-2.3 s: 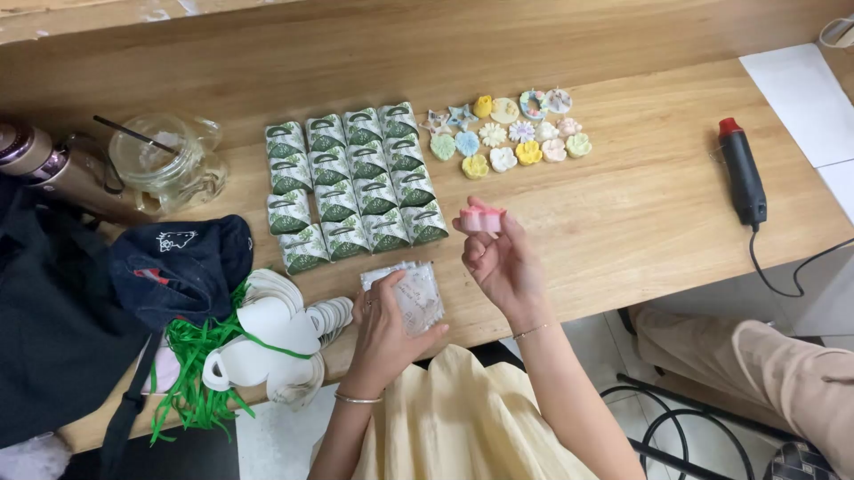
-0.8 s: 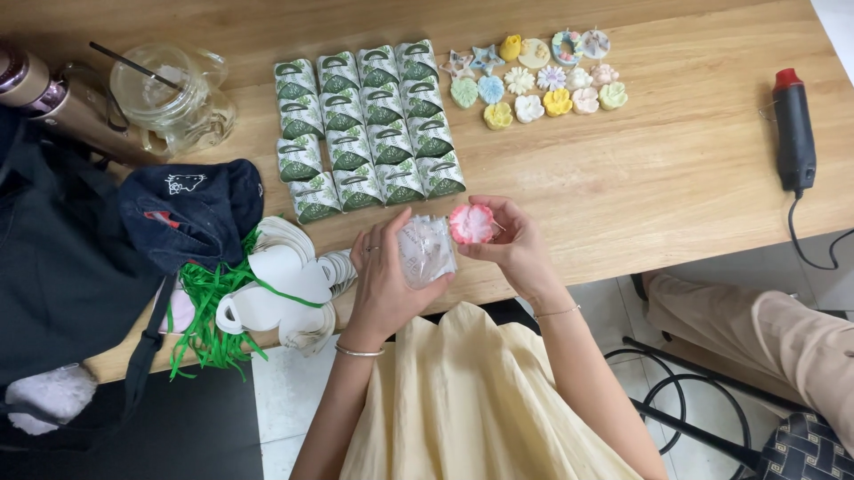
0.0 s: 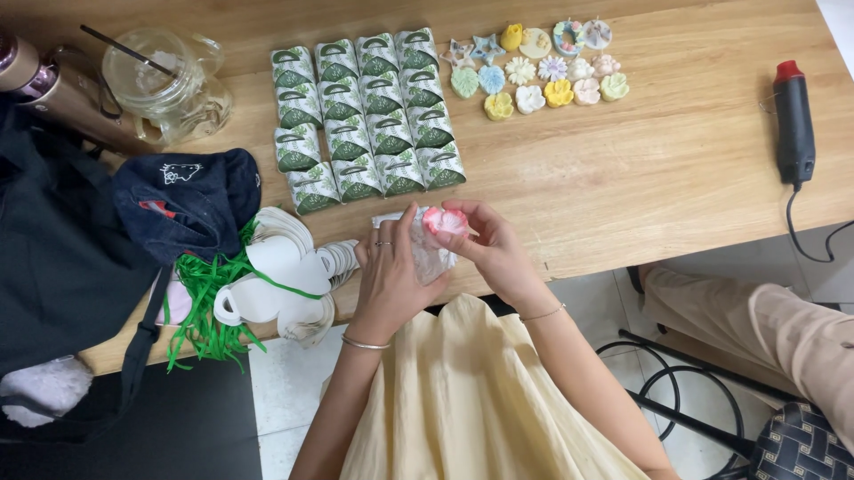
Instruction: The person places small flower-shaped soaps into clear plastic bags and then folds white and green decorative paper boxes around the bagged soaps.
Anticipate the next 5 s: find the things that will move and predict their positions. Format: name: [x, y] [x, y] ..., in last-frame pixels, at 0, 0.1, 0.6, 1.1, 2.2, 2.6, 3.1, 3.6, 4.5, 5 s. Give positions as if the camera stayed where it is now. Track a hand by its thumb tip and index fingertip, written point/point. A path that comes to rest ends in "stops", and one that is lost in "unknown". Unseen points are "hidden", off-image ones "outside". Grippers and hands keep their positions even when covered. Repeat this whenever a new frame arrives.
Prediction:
pink flower-shaped soap: [444, 223] [445, 220] [447, 222] [449, 231] [443, 259] [455, 256] [453, 257] [458, 227] [426, 243] [454, 244]
clear printed plastic bag: [427, 249] [428, 248] [427, 249] [431, 249] [442, 265] [452, 258] [456, 253] [445, 230] [438, 235] [451, 235]
left hand: [448, 277]/[409, 204] [447, 278]/[409, 201] [447, 276]/[414, 207] [448, 278]/[420, 208] [455, 294]/[427, 211] [463, 286]/[445, 202] [461, 281]/[453, 196] [415, 230]/[409, 218] [433, 239]/[429, 217] [404, 218]/[427, 207]
right hand: [444, 234]/[444, 207] [448, 227]/[442, 210] [466, 220]/[447, 205] [450, 244]/[451, 218] [463, 243]/[451, 237] [479, 237]/[461, 236] [468, 240]/[458, 229] [489, 226]/[487, 213] [458, 265]/[446, 236] [490, 238]/[487, 231]

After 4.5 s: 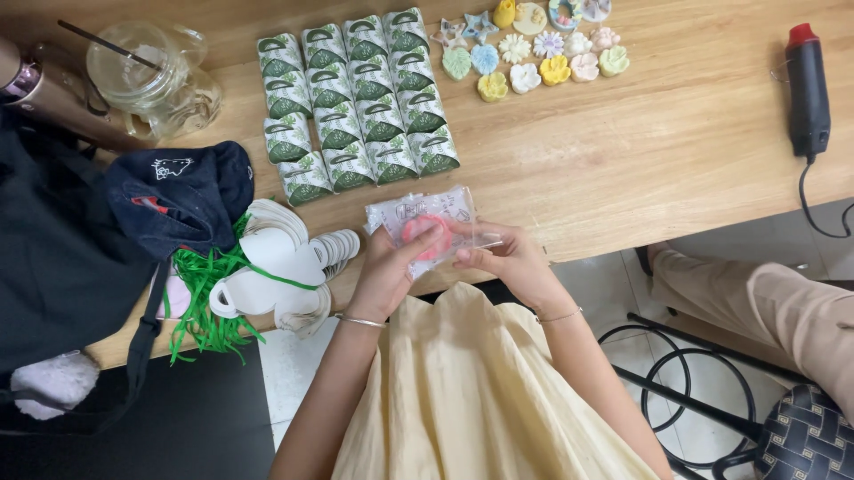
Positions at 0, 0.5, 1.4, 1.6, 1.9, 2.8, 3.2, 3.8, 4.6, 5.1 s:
pink flower-shaped soap: [426, 236] [454, 237] [468, 242] [465, 239] [472, 240] [465, 245] [472, 234] [476, 243] [486, 235] [478, 245]
clear printed plastic bag: [438, 228] [451, 228] [468, 227] [468, 226] [474, 226] [468, 230] [468, 221] [472, 230] [476, 223] [472, 235]
left hand: [432, 232]/[429, 209] [403, 211]/[427, 199] [446, 211]/[450, 226] [443, 209]/[448, 225] [449, 210]/[454, 229] [447, 211]/[457, 215] [456, 215]/[432, 179] [470, 259]/[471, 211] [472, 229]/[428, 177] [460, 229]/[462, 222]
right hand: [458, 258]/[446, 229] [491, 230]/[488, 223] [505, 224]/[505, 211] [507, 218]/[527, 173] [491, 223]/[502, 179] [515, 209]/[512, 196] [512, 204]/[504, 209] [509, 206]/[496, 205] [505, 210]/[498, 219] [499, 224]/[506, 208]

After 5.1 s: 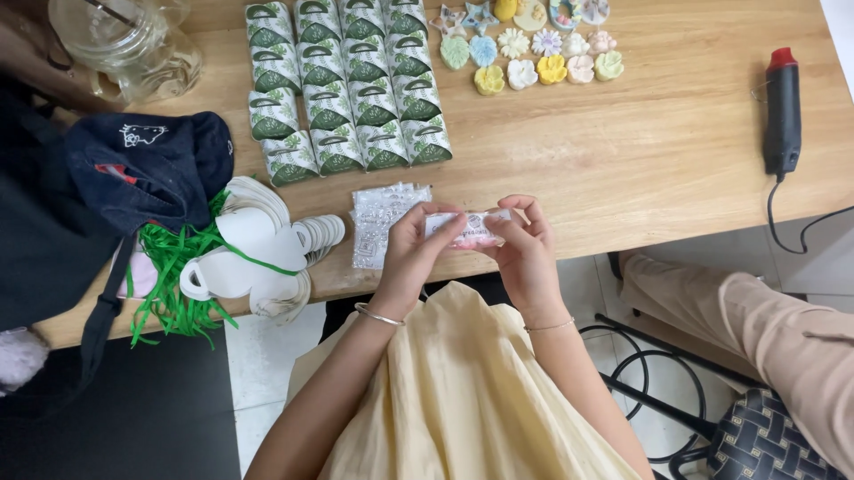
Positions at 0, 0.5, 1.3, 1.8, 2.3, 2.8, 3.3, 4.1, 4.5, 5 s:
pink flower-shaped soap: [474, 239] [468, 247] [446, 237] [471, 219] [464, 229] [467, 232] [463, 239] [534, 205] [458, 219] [462, 232]
clear printed plastic bag: [468, 228] [463, 242] [438, 238] [464, 221] [458, 230] [459, 233] [460, 241] [520, 197] [449, 218] [466, 232]
white and green folding paper box: [246, 256] [246, 256] [246, 256] [246, 256] [262, 262] [252, 260] [192, 250] [396, 197] [442, 215] [444, 241]
green ribbon strip: [256, 261] [256, 261] [256, 261] [256, 261] [256, 261] [247, 264] [196, 241] [397, 178] [449, 186] [395, 215]
left hand: [458, 221]/[459, 214] [453, 243]/[459, 222] [430, 230]/[416, 210] [236, 279]/[201, 269] [221, 281]/[191, 281] [199, 259]/[190, 261] [62, 264]/[90, 260] [311, 177]/[318, 161] [348, 193]/[377, 191] [473, 289]/[431, 208]
right hand: [497, 219]/[505, 203] [492, 223]/[487, 209] [466, 238]/[457, 224] [492, 215]/[484, 212] [485, 222]/[476, 220] [489, 225]/[481, 223] [485, 233]/[474, 231] [562, 204]/[534, 193] [480, 217]/[465, 209] [468, 231]/[451, 221]

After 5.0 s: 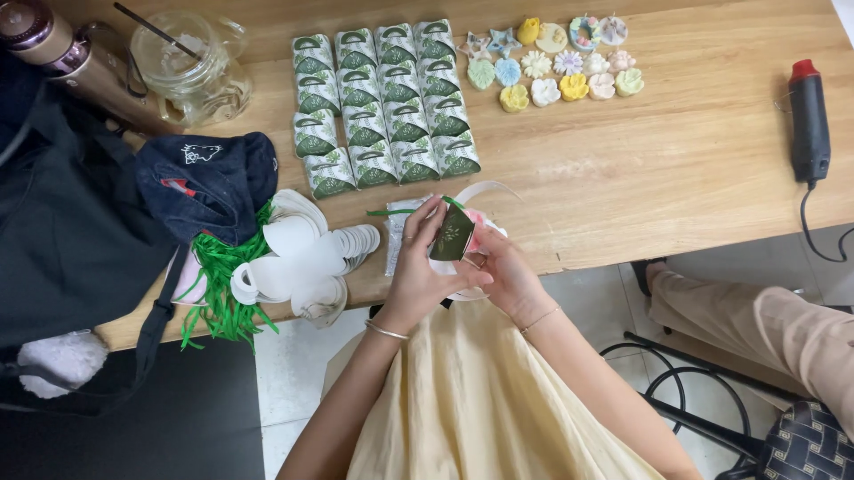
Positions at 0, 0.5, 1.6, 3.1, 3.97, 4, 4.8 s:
pink flower-shaped soap: [476, 227] [453, 227] hidden [364, 237] hidden hidden hidden
clear printed plastic bag: [480, 227] [444, 227] hidden [361, 238] hidden hidden hidden
white and green folding paper box: [459, 237] [453, 230] [442, 251] [371, 235] [416, 215] [416, 215] [454, 220]
green ribbon strip: [411, 209] [406, 199] [404, 219] [217, 190] stops
left hand: [487, 279]/[445, 202] [437, 229]/[433, 210] [436, 245]/[433, 213] [358, 238]/[355, 224] [424, 224]/[385, 171] [429, 222]/[386, 172] [438, 228]/[362, 186]
right hand: [482, 227]/[466, 219] [467, 225]/[460, 230] [506, 175]/[525, 161] [435, 227]/[427, 155] [424, 240]/[443, 179] [419, 244]/[439, 177] [478, 211]/[460, 173]

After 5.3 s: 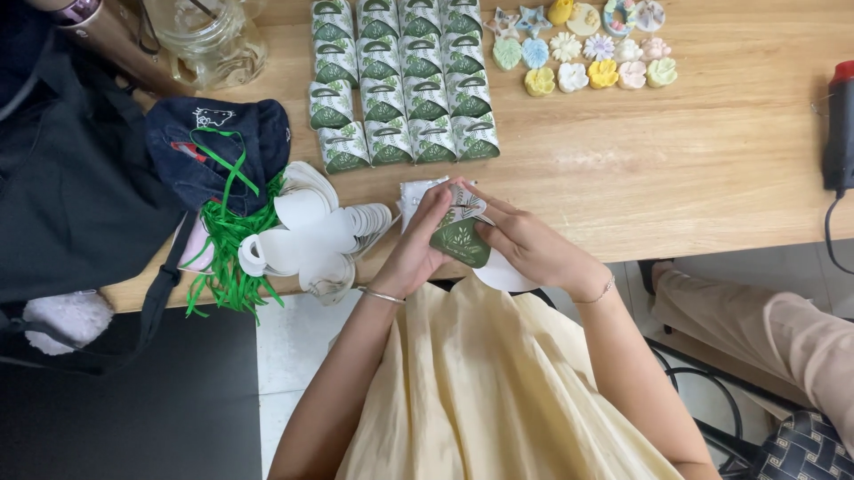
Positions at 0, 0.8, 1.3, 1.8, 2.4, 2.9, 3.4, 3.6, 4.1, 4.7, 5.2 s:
white and green folding paper box: [462, 233] [471, 229] [476, 235] [471, 224] [472, 211] [481, 210] [483, 219] [481, 213] [482, 215] [476, 219] [478, 220]
left hand: [440, 195]/[462, 182] [468, 219]/[461, 176] [483, 233]/[488, 219] [465, 221]/[462, 213] [463, 214]/[459, 214] [449, 203]/[443, 199] [425, 206]/[445, 170] [440, 204]/[440, 170] [465, 217]/[454, 174] [471, 223]/[456, 178] [475, 228]/[454, 182]
right hand: [484, 232]/[461, 206] [489, 238]/[466, 202] [493, 246]/[472, 227] [484, 229]/[472, 194] [485, 219]/[484, 198] [530, 222]/[553, 155] [514, 226]/[528, 168] [506, 233]/[520, 172] [498, 238]/[506, 177] [503, 231]/[503, 220] [505, 234]/[509, 215]

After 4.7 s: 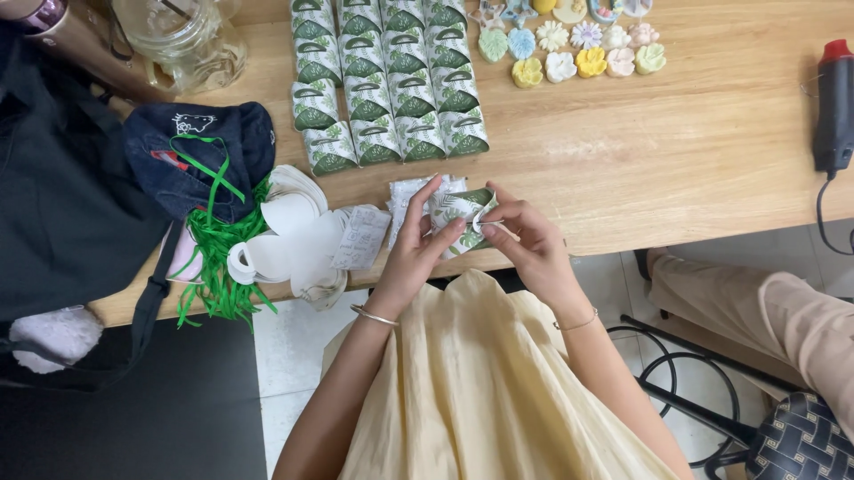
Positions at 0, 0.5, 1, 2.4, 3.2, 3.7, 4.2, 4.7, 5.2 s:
white and green folding paper box: [462, 220] [462, 223] [456, 229] [464, 234] [508, 107] [482, 92] [494, 92] stops
clear printed plastic bag: [360, 237] [360, 237] [360, 237] [360, 237] [360, 237] [360, 237] [367, 233] [356, 256] [374, 280]
left hand: [457, 223]/[441, 178] [461, 229]/[439, 182] [464, 236]/[443, 188] [466, 240]/[445, 207] [429, 232]/[429, 228] [429, 233]/[430, 229] [371, 241]/[366, 223] [341, 262]/[317, 245] [362, 258]/[358, 250]
right hand: [490, 230]/[490, 220] [492, 234]/[496, 214] [485, 243]/[479, 237] [485, 241]/[483, 233] [520, 104]/[521, 97] [493, 91]/[491, 79] [441, 215]/[437, 194] [376, 238]/[372, 218] [399, 249]/[395, 220]

